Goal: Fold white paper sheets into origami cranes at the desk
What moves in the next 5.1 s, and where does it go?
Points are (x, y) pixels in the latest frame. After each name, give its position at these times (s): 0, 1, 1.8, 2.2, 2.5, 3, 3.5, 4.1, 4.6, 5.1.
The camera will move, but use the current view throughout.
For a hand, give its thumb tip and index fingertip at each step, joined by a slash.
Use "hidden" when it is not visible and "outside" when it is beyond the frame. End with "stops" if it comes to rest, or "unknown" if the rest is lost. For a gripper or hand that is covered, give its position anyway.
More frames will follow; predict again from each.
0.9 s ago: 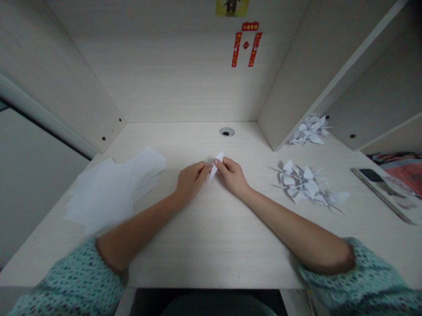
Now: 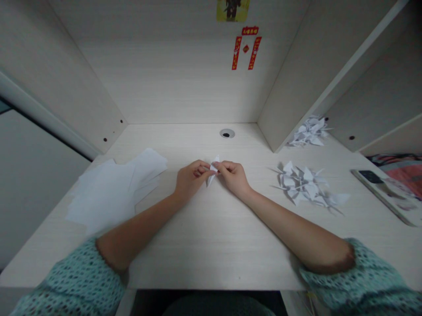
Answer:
white paper origami crane: (214, 169) (212, 164) (207, 161) stops
left hand: (214, 172)/(210, 170) (213, 169)/(212, 162) (215, 170)/(211, 157) (213, 168)/(210, 158) (212, 167)/(209, 158) (211, 167)/(208, 156) (210, 166)/(208, 157) (211, 168)/(206, 164) (210, 166)/(205, 165) (212, 168)/(211, 168)
right hand: (214, 163)/(216, 176) (221, 158)/(215, 161) (216, 164)/(212, 163) (215, 165)/(211, 164) (215, 167)/(209, 165) (216, 168)/(208, 165) (213, 171)/(208, 164) (213, 168)/(210, 165) (212, 168)/(210, 164) (212, 169)/(210, 168)

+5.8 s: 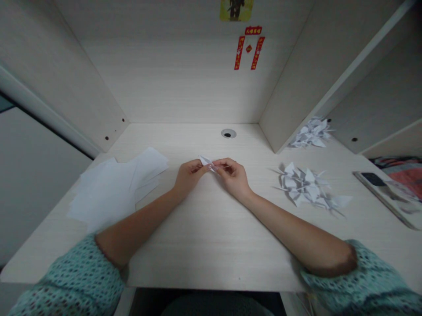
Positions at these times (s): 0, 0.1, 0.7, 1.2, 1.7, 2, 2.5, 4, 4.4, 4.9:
white paper origami crane: (208, 163) (208, 163) (205, 162) (205, 164) (207, 164) (207, 166) (205, 165) (207, 169) (209, 171) (211, 175)
left hand: (212, 167)/(212, 169) (212, 167)/(212, 169) (209, 164)/(208, 167) (209, 163)/(208, 168) (210, 163)/(207, 171) (211, 164)/(206, 173) (203, 156)/(207, 166) (207, 160)/(207, 171) (212, 163)/(208, 175) (212, 165)/(207, 180)
right hand: (213, 166)/(213, 165) (213, 166)/(213, 164) (210, 169)/(211, 164) (209, 170)/(209, 171) (209, 170)/(210, 172) (208, 172)/(211, 177) (212, 169)/(209, 175) (210, 175)/(206, 168) (209, 175)/(208, 172) (211, 177)/(208, 177)

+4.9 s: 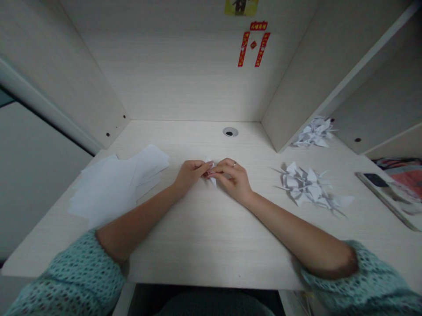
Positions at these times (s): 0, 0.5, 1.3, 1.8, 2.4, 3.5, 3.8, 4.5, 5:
white paper origami crane: (212, 173) (213, 171) (213, 170) (210, 166) (213, 166) (212, 167) (213, 169) (211, 165) (211, 162)
left hand: (213, 163)/(208, 178) (211, 165)/(203, 177) (213, 164)/(205, 178) (210, 159)/(212, 166) (212, 163)/(214, 168) (211, 161)/(211, 169) (212, 162)/(210, 171) (211, 162)/(208, 169) (208, 159)/(207, 164)
right hand: (212, 175)/(209, 175) (211, 170)/(213, 174) (210, 172)/(211, 174) (212, 169)/(209, 168) (212, 168)/(215, 163) (213, 165)/(212, 171) (214, 164)/(214, 171) (209, 172)/(212, 176) (211, 169)/(211, 169)

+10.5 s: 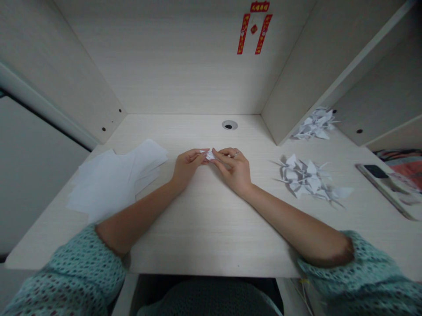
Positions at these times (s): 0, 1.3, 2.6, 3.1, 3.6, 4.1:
left hand: (209, 153)/(211, 151) (209, 156)/(210, 155) (214, 162)/(214, 159) (214, 162)/(212, 166) (215, 164)/(209, 172) (214, 162)/(210, 167)
right hand: (214, 161)/(209, 152) (212, 158)/(211, 159) (214, 159)/(212, 159) (213, 158)/(211, 158) (217, 155)/(215, 157) (222, 151)/(220, 154)

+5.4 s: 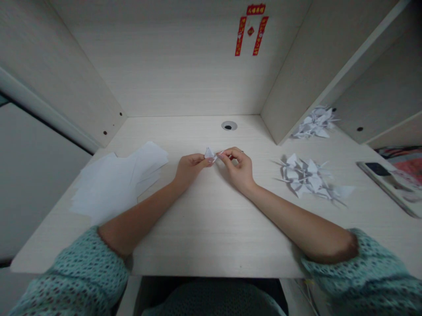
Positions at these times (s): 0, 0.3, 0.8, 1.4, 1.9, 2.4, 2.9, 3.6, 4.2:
left hand: (215, 159)/(212, 165) (215, 159)/(213, 164) (211, 156)/(210, 162) (213, 158)/(210, 164) (215, 163)/(212, 166) (214, 162)/(211, 167) (214, 163)/(212, 158) (207, 156)/(208, 156) (203, 153)/(205, 153)
right hand: (220, 154)/(218, 158) (219, 155)/(219, 159) (219, 154)/(218, 157) (219, 154)/(218, 156) (220, 154)/(220, 156) (236, 145)/(234, 149) (214, 157)/(216, 160) (209, 166)/(213, 168) (212, 159)/(215, 164)

